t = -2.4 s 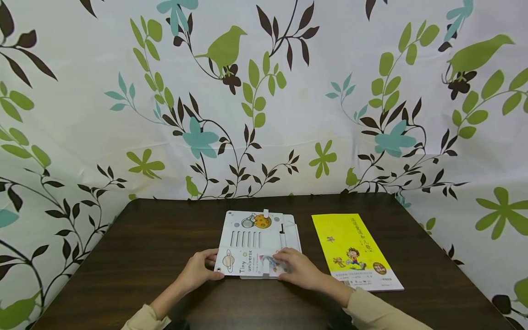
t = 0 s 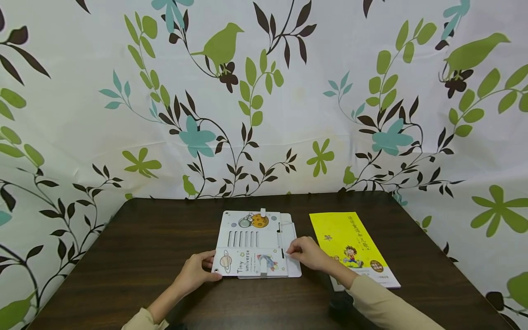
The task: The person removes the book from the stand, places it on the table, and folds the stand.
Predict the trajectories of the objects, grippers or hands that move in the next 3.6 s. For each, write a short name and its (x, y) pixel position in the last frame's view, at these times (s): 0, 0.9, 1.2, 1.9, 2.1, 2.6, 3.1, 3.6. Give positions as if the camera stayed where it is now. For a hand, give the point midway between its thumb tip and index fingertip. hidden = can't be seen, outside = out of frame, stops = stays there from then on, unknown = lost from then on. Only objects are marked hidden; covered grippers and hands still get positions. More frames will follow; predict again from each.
right hand: (286, 258) (278, 257) (263, 267) (260, 272) (261, 272) (260, 265) (266, 226) (263, 215)

